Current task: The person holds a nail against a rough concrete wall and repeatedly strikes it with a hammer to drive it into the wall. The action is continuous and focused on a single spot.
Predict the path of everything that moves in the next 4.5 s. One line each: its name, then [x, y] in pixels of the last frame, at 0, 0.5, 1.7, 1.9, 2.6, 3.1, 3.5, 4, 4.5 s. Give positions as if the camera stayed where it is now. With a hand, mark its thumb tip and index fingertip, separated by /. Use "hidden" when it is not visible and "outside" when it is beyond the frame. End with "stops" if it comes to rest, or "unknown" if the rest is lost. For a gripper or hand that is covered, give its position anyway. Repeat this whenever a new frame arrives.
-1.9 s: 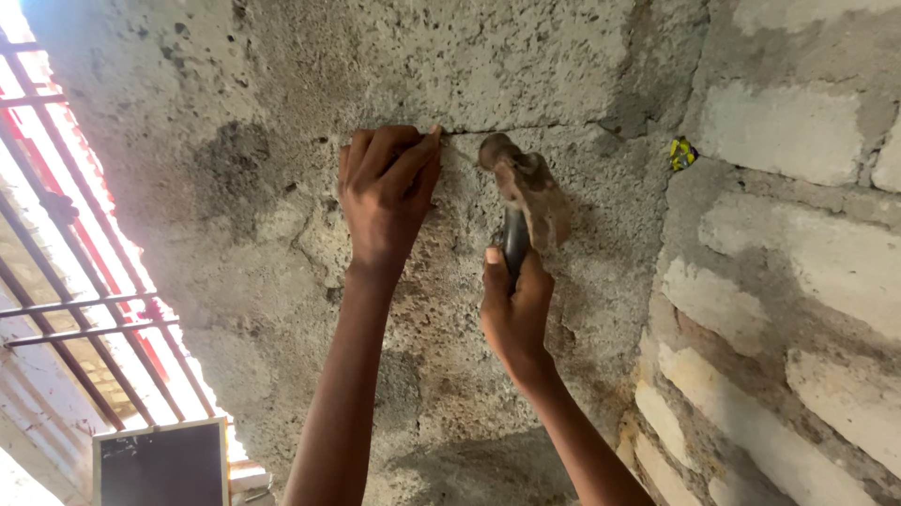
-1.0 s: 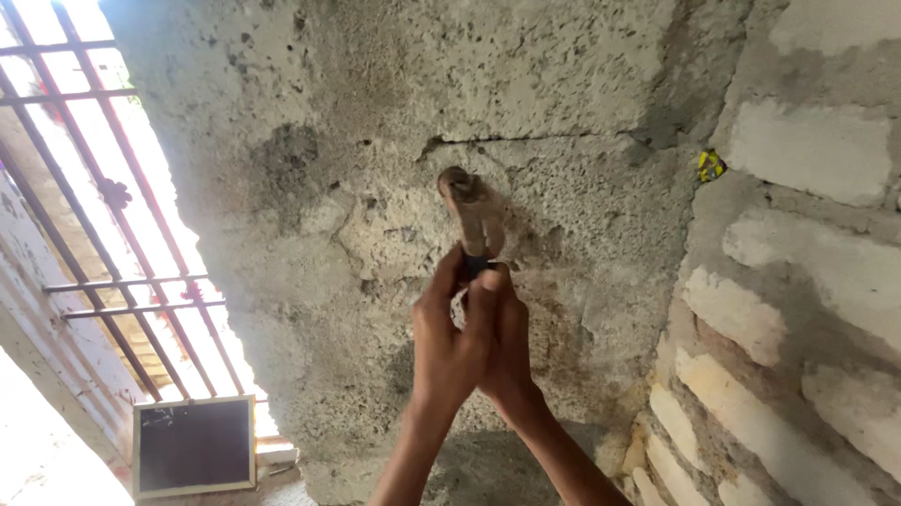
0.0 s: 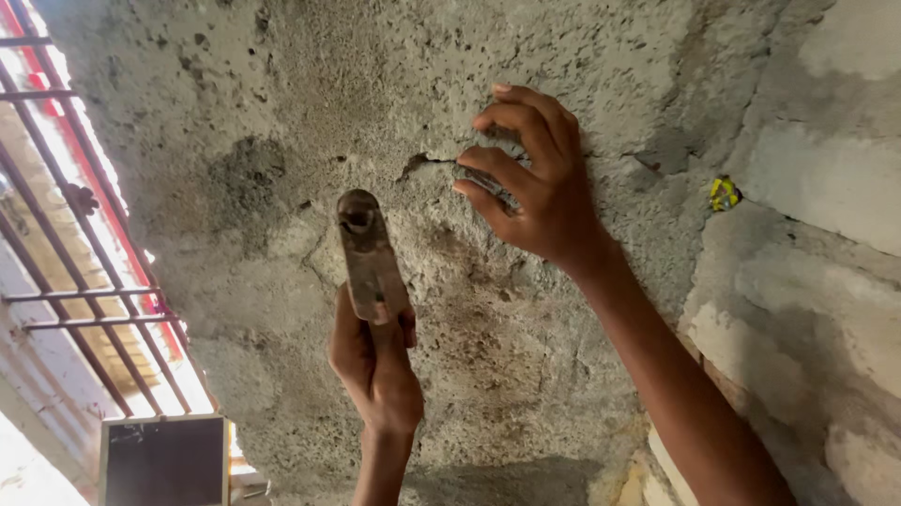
claw hammer: [373, 278] [422, 274] [450, 236] [449, 243] [431, 240] [424, 270] [444, 302] [427, 247] [416, 258]
left hand: [372, 301]/[393, 283] [424, 294]/[430, 268] [428, 267]/[450, 274] [430, 274]/[446, 287] [423, 269]/[445, 277] [424, 297]/[445, 282] [443, 323]/[457, 299] [421, 276]/[447, 294] [436, 289]/[463, 291]
right hand: [455, 186]/[466, 164] [457, 164]/[458, 161] [447, 166]/[448, 160] [443, 171]/[453, 162] [440, 171]/[459, 162] [443, 168]/[456, 157] [442, 166]/[455, 158] [440, 167]/[454, 158] [450, 161]/[459, 159]

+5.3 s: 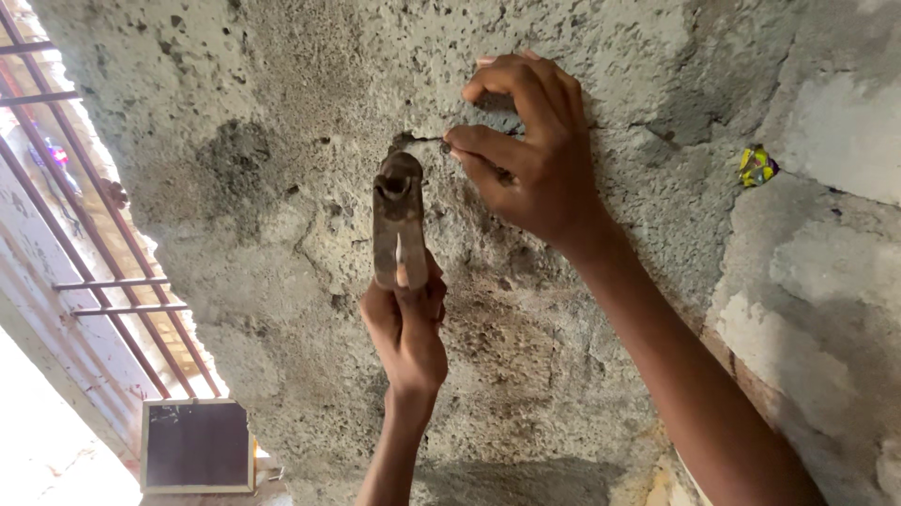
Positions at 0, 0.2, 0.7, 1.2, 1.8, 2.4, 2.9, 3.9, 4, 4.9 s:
claw hammer: [400, 236] [402, 256] [430, 239] [434, 238] [405, 245] [388, 255] [412, 276] [417, 251] [421, 248] [447, 238]
left hand: [401, 272]/[441, 279] [402, 289]/[442, 299] [418, 271]/[452, 269] [419, 266]/[452, 272] [395, 278]/[431, 299] [378, 294]/[422, 309] [389, 311]/[437, 325] [408, 293]/[451, 303] [408, 289]/[449, 299] [428, 269]/[452, 285]
right hand: [455, 146]/[460, 148] [449, 145]/[458, 145] [446, 148]/[454, 145] [450, 145]/[458, 149] [447, 150]/[458, 148] [444, 161]/[450, 140] [441, 154]/[448, 142] [444, 138]/[462, 138] [445, 150]/[458, 145] [457, 139]/[452, 131]

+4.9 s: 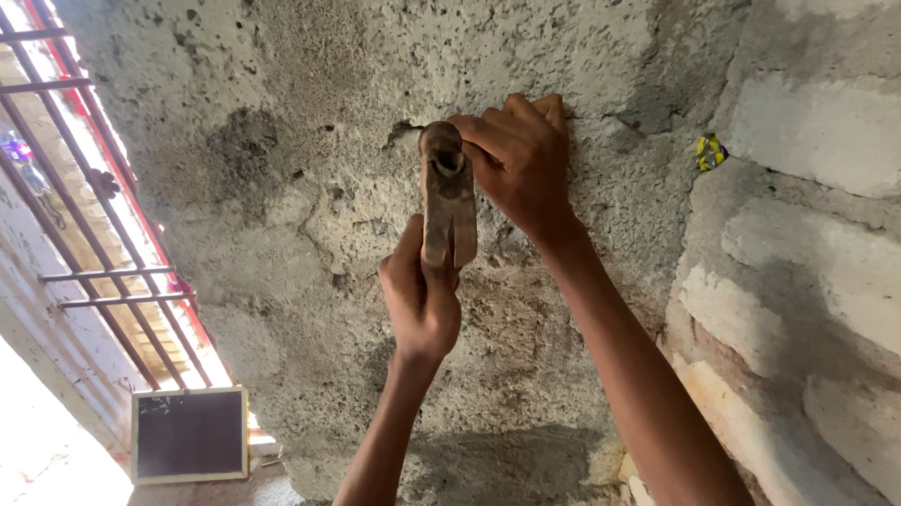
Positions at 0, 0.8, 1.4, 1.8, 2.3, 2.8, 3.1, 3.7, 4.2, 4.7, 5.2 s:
claw hammer: [448, 211] [348, 349] [473, 220] [435, 201] [378, 215] [425, 208] [412, 198] [436, 220] [425, 258] [422, 202] [473, 234]
left hand: [432, 237]/[451, 253] [396, 355]/[425, 311] [447, 241]/[459, 255] [424, 244]/[444, 263] [397, 247]/[401, 224] [420, 246]/[432, 257] [415, 238]/[435, 228] [424, 263]/[437, 263] [428, 299]/[445, 275] [423, 252]/[449, 261] [460, 289]/[475, 298]
right hand: [454, 128]/[450, 121] [446, 132]/[453, 131] [442, 143]/[457, 129] [449, 134]/[457, 130] [452, 134]/[459, 131] [449, 133]/[457, 127] [448, 131]/[456, 126] [452, 130]/[457, 126] [466, 136]/[458, 131] [482, 136]/[454, 128] [443, 151]/[458, 132]

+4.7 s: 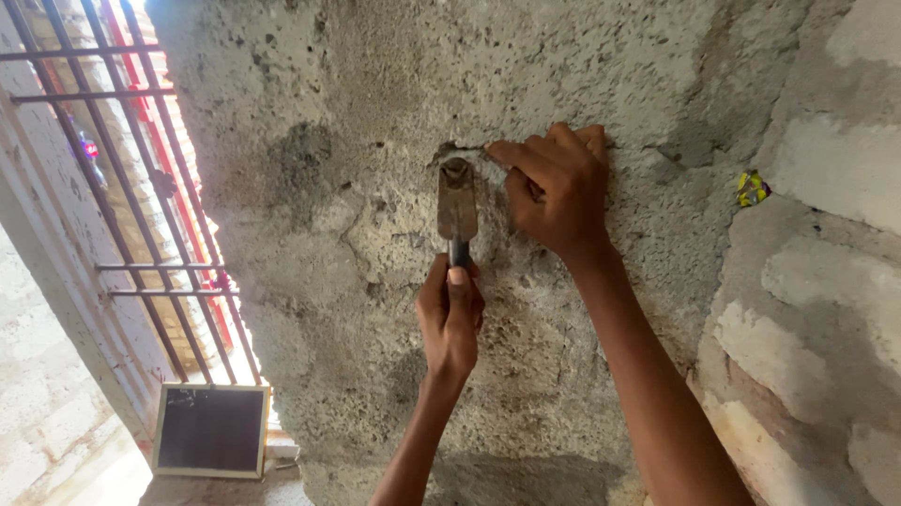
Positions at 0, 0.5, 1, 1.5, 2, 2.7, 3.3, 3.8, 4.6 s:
claw hammer: [458, 218] [506, 253] [499, 205] [447, 217] [514, 253] [471, 229] [508, 226] [426, 219] [475, 224]
left hand: [455, 267]/[479, 278] [489, 306]/[503, 316] [486, 264]/[508, 279] [457, 280]/[488, 274] [495, 308]/[505, 318] [466, 288]/[488, 289] [481, 274]/[494, 283] [439, 277]/[468, 260] [469, 277]/[486, 284]
right hand: [521, 158]/[495, 149] [482, 170]/[499, 153] [502, 158]/[513, 171] [521, 155]/[498, 153] [482, 176]/[495, 163] [526, 175]/[495, 155] [497, 168]/[506, 169] [527, 168]/[494, 152] [520, 168]/[489, 150]

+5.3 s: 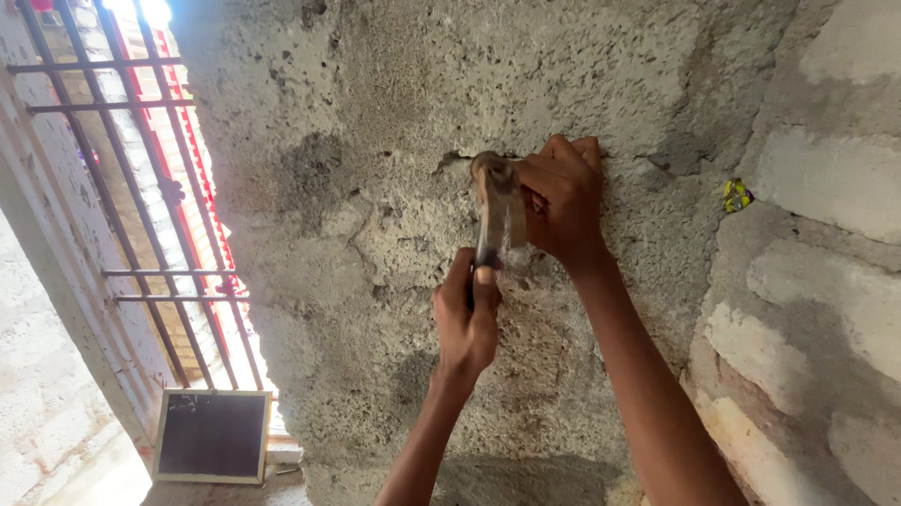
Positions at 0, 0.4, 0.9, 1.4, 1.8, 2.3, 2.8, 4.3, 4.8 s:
claw hammer: [497, 225] [507, 231] [484, 262] [469, 236] [482, 272] [486, 240] [488, 256] [477, 229] [474, 238]
left hand: [482, 271]/[496, 279] [487, 287]/[501, 299] [480, 296]/[494, 288] [472, 283]/[490, 291] [477, 301]/[491, 288] [475, 279]/[487, 283] [478, 292]/[486, 297] [469, 276]/[486, 283] [471, 282]/[490, 287]
right hand: [489, 179]/[501, 174] [484, 180]/[514, 185] [527, 173]/[497, 160] [527, 175]/[496, 158] [527, 178]/[497, 160] [526, 177]/[496, 160] [493, 156]/[496, 148] [491, 163]/[496, 154] [490, 163]/[495, 156]

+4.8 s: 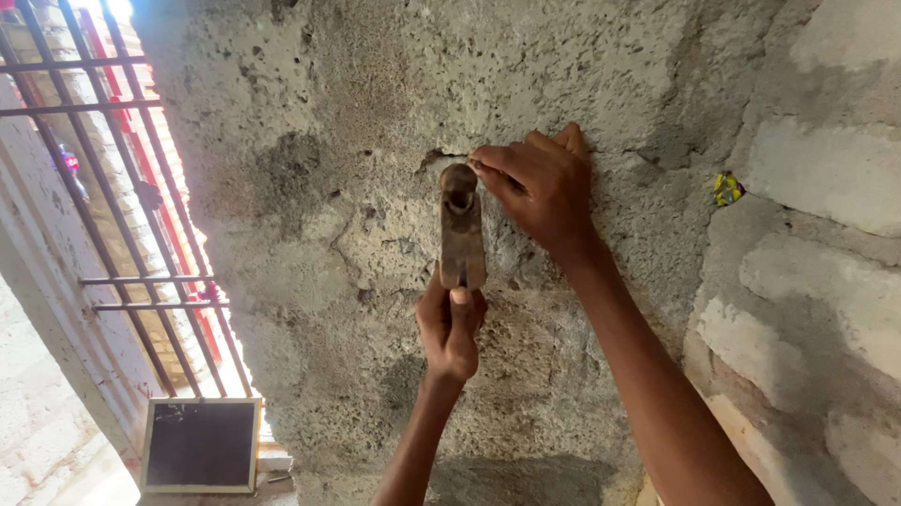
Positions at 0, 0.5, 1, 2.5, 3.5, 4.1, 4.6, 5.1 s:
claw hammer: [460, 242] [481, 220] [460, 229] [489, 224] [484, 225] [495, 234] [488, 228] [474, 224]
left hand: [458, 288]/[478, 292] [467, 275]/[486, 279] [459, 277]/[478, 281] [467, 275]/[483, 286] [468, 271]/[481, 283] [469, 284]/[484, 287] [473, 277]/[486, 287] [460, 278]/[477, 287]

